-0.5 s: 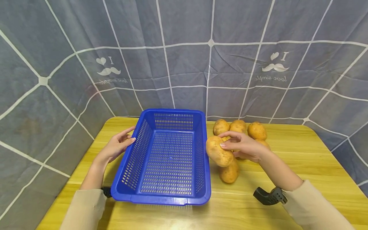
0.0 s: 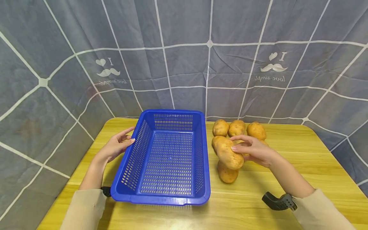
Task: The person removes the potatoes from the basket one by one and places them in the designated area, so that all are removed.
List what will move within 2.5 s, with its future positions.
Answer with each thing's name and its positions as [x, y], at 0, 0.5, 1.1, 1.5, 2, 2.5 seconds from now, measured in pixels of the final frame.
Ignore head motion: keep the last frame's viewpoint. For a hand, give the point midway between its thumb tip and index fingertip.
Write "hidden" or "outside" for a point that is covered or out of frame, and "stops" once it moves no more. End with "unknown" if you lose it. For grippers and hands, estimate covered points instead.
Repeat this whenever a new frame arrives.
large yellow potato: [229, 153] [240, 157] [249, 163] [251, 166] [251, 170] hidden
right hand: [229, 145] [240, 149] [249, 154] [250, 158] [250, 162] unknown

